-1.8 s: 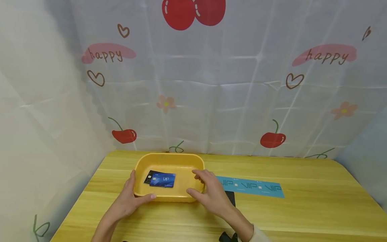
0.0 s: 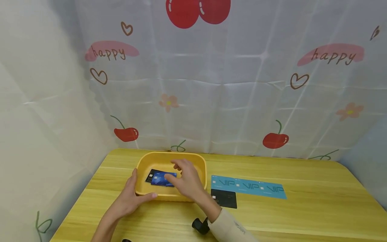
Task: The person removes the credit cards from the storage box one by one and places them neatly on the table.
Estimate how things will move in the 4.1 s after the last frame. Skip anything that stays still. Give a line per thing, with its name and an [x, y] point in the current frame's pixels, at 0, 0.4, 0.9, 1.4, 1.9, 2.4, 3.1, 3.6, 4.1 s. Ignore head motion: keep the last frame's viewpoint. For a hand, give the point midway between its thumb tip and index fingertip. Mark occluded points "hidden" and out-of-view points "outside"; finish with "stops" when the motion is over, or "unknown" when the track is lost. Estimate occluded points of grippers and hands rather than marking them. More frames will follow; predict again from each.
right hand: [169, 169] [167, 166] [162, 174] [165, 178] [166, 180] [168, 181] [168, 181] [169, 180] [169, 177]

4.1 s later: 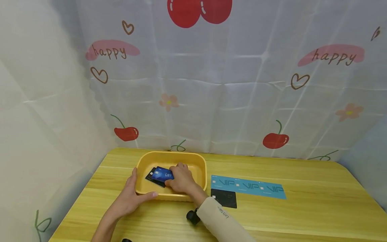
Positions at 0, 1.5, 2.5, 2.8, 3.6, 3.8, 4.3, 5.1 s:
dark blue VIP card: [164, 175] [163, 173] [171, 174] [176, 178] [182, 184] [183, 185] [188, 191] [201, 193]
right hand: [169, 177] [166, 177] [173, 175] [177, 179] [183, 185] [183, 187] [187, 192] [199, 193]

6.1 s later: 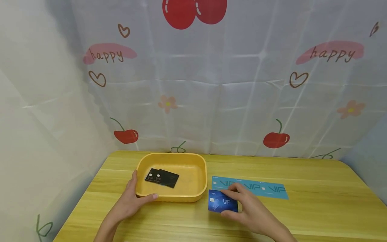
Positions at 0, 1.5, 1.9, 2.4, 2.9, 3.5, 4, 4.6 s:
dark blue VIP card: [223, 202] [252, 214] [256, 214] [258, 214] [253, 207] [251, 204] stops
right hand: [220, 201] [248, 215] [253, 214] [254, 213] [252, 208] [248, 206] stops

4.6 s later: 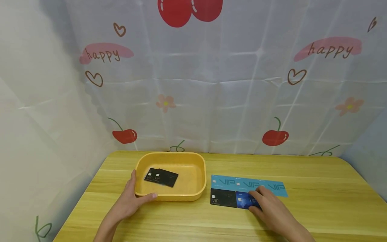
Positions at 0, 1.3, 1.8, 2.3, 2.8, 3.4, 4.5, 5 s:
right hand: [249, 203] [230, 188] [216, 187] [199, 187] [193, 185] [187, 182] [164, 179] [158, 177]

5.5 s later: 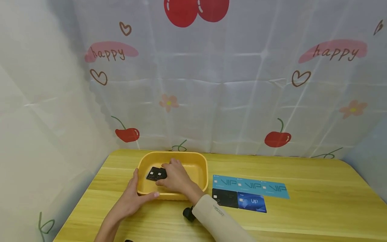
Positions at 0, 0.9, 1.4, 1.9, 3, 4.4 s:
black VIP card: [162, 174] [162, 175] [162, 175] [162, 173] [172, 176] [191, 179]
right hand: [161, 175] [164, 180] [165, 181] [164, 178] [170, 175] [187, 179]

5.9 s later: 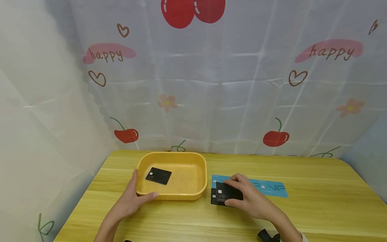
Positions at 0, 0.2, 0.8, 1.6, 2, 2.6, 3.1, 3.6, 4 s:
black VIP card: [229, 192] [237, 195] [258, 204] [278, 205] stops
right hand: [224, 191] [231, 195] [250, 203] [272, 207] [274, 206] [275, 203] [276, 201] [275, 200] [275, 195]

